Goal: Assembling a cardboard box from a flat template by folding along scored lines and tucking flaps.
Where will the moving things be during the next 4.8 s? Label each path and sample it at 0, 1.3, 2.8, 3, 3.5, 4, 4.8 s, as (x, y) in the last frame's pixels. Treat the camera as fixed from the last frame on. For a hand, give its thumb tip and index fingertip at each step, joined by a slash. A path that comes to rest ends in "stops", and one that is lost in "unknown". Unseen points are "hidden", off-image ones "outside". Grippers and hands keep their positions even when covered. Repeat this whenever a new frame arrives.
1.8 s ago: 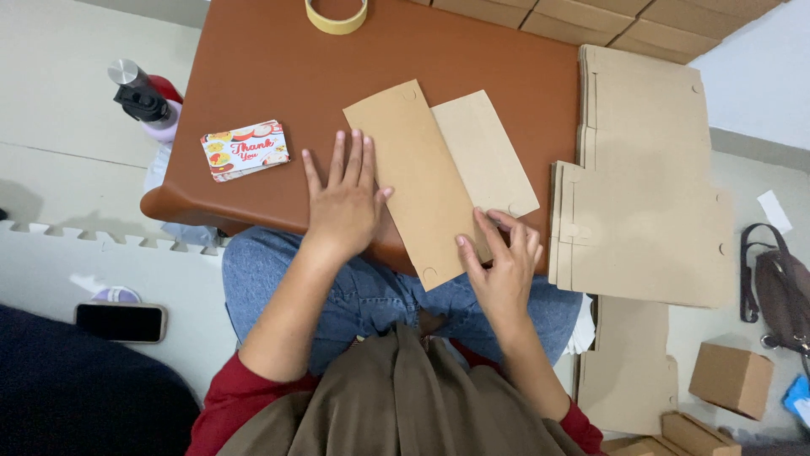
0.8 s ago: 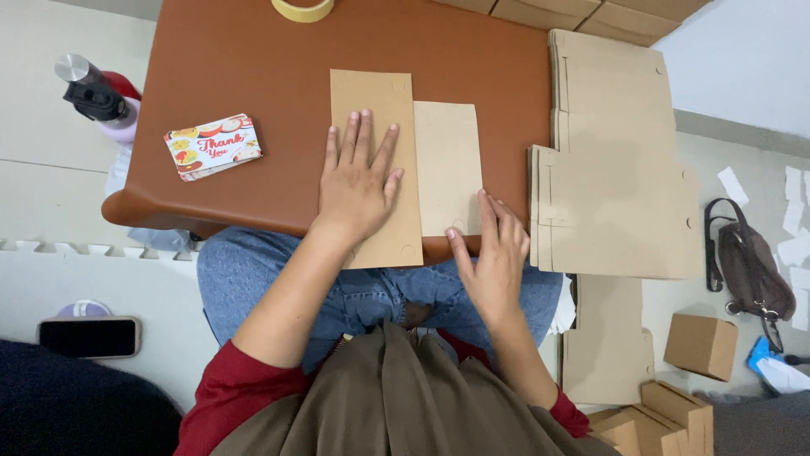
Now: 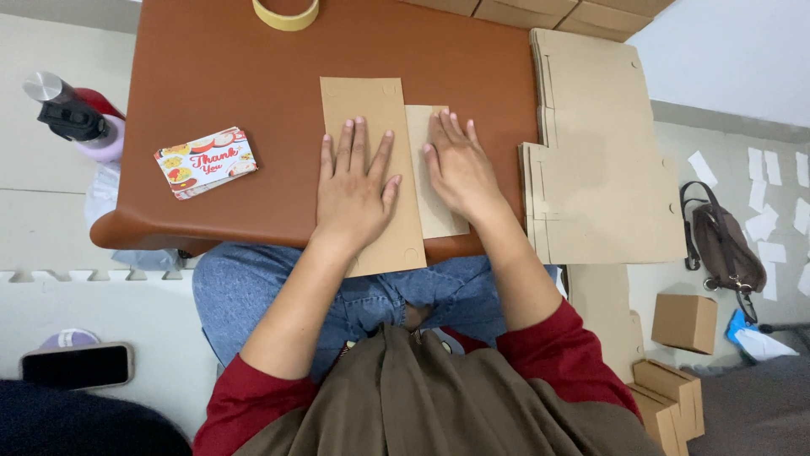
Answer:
brown cardboard box template: (392, 174) (437, 172) (386, 174) (385, 174) (389, 163) (398, 80) (405, 98)
left hand: (399, 177)/(390, 135) (363, 195)/(361, 158) (347, 209)/(376, 177) (344, 206)/(372, 170) (373, 229)/(379, 176) (393, 186)/(390, 119) (379, 226)/(378, 203)
right hand: (428, 148)/(435, 120) (561, 175)/(573, 155) (422, 227)/(437, 179) (439, 249)/(448, 207) (486, 173)/(482, 180) (456, 41)/(464, 36) (489, 221)/(484, 200)

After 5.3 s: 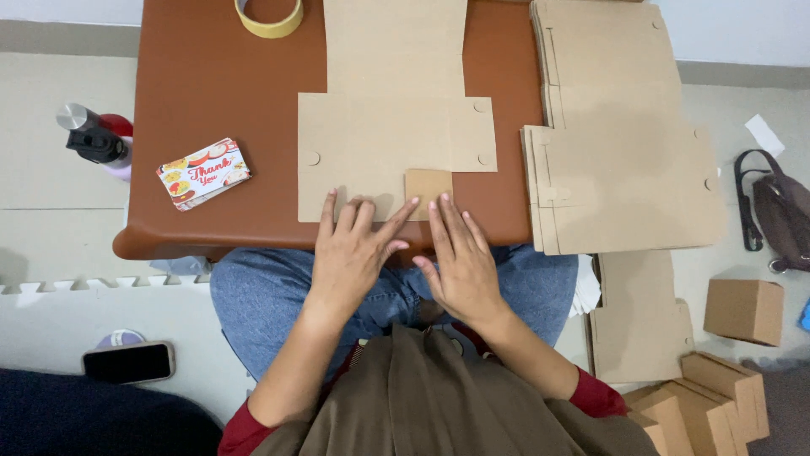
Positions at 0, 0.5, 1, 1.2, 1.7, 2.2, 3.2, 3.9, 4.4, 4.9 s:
left hand: (409, 243)/(413, 202) (334, 222)/(277, 191) (350, 222)/(279, 180) (319, 219)/(265, 184) (360, 209)/(346, 181) (369, 186)/(302, 138) (387, 144)/(380, 108) (379, 109)/(369, 68) (387, 97)/(368, 62) (389, 89)/(367, 51)
right hand: (413, 256)/(431, 204) (412, 215)/(424, 177) (406, 218)/(423, 195) (408, 217)/(424, 194) (427, 203)/(426, 199) (428, 203)/(478, 156) (437, 153)/(425, 116) (418, 115)/(439, 80) (422, 115)/(424, 71) (403, 91)/(424, 53)

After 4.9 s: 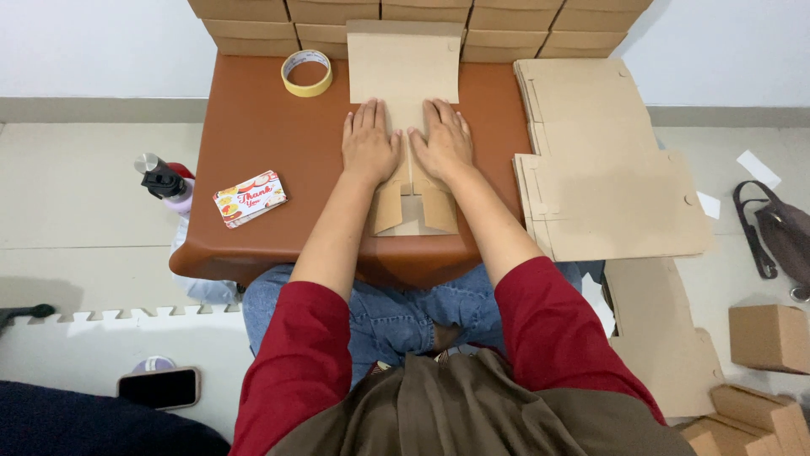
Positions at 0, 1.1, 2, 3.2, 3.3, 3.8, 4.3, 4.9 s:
brown cardboard box template: (408, 133) (415, 217) (414, 215) (416, 220) (416, 220) (415, 207) (356, 154) (360, 156)
left hand: (399, 134)/(380, 105) (385, 190)/(391, 169) (408, 158)/(388, 132) (386, 126)/(390, 106) (384, 115)/(390, 103) (352, 100)/(356, 101) (219, 152)/(222, 132) (416, 198)/(417, 188)
right hand: (410, 134)/(427, 105) (443, 186)/(447, 155) (421, 168)/(430, 140) (414, 125)/(431, 109) (418, 120)/(432, 103) (461, 143)/(469, 110) (477, 213)/(481, 171) (474, 211)/(480, 211)

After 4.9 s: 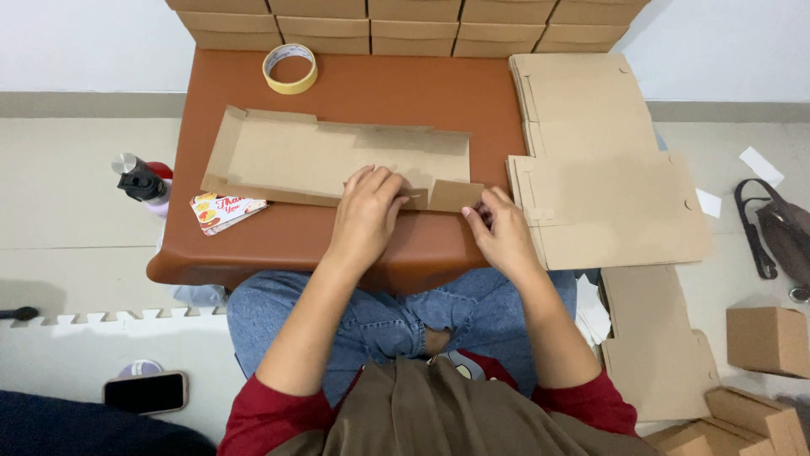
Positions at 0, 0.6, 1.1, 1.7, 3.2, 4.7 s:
brown cardboard box template: (348, 158) (346, 168) (343, 167) (342, 167) (382, 168) (388, 194)
left hand: (406, 201)/(407, 191) (421, 224)/(420, 232) (422, 224)/(419, 233) (419, 220)/(417, 230) (402, 237)/(412, 238) (412, 266)/(412, 252)
right hand: (467, 214)/(473, 214) (445, 206)/(443, 211) (435, 212)/(436, 213) (434, 216)/(433, 217) (472, 133)/(459, 136) (451, 253)/(449, 254)

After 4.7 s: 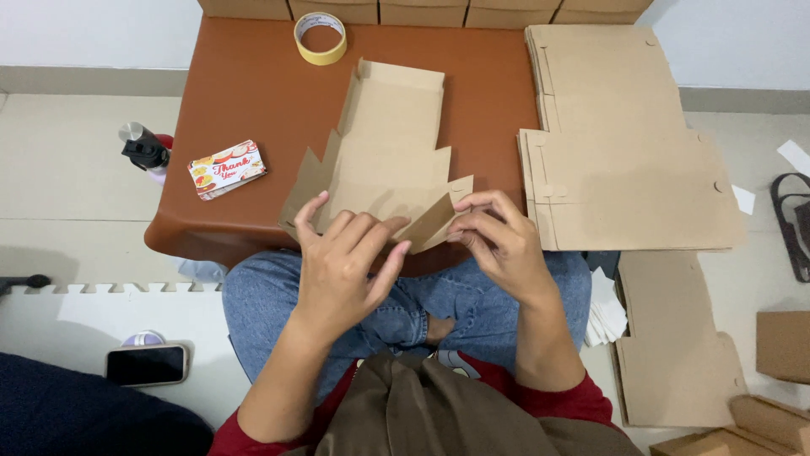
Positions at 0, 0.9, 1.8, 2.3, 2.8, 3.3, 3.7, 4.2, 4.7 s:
brown cardboard box template: (383, 162) (406, 138) (409, 138) (411, 138) (411, 135) (408, 133) stops
left hand: (404, 238)/(405, 223) (376, 224)/(381, 209) (377, 216)/(376, 220) (382, 215)/(377, 217) (380, 211)/(375, 218) (387, 211)/(382, 218) (375, 223)/(376, 224) (387, 225)/(381, 229) (398, 237)/(387, 216)
right hand: (450, 229)/(448, 229) (399, 234)/(401, 238) (396, 224)/(399, 233) (396, 222)/(399, 233) (396, 223)/(398, 232) (396, 222)/(396, 228) (396, 213)/(396, 225) (397, 219)/(395, 224) (409, 213)/(401, 194)

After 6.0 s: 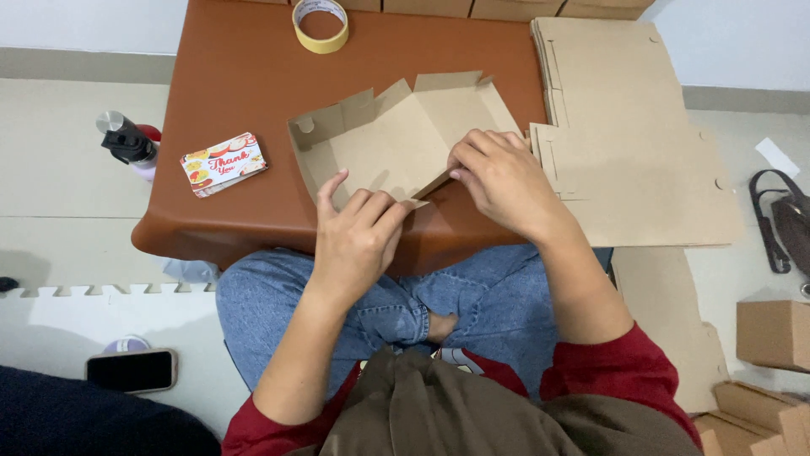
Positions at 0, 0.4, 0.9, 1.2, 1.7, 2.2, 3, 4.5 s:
brown cardboard box template: (411, 137) (403, 122) (404, 116) (402, 121) (400, 114) (410, 121) (405, 118) (413, 135)
left hand: (398, 208)/(408, 206) (395, 197)/(399, 203) (395, 201)/(399, 208) (395, 200)/(399, 206) (394, 191)/(390, 208) (409, 205)/(399, 192) (404, 197)/(387, 192) (374, 170)/(372, 173)
right hand: (457, 170)/(458, 170) (413, 182)/(419, 182) (406, 182)/(409, 183) (404, 183)/(408, 183) (414, 180)/(408, 191) (415, 163)/(404, 177) (426, 170)/(418, 171) (464, 200)/(461, 206)

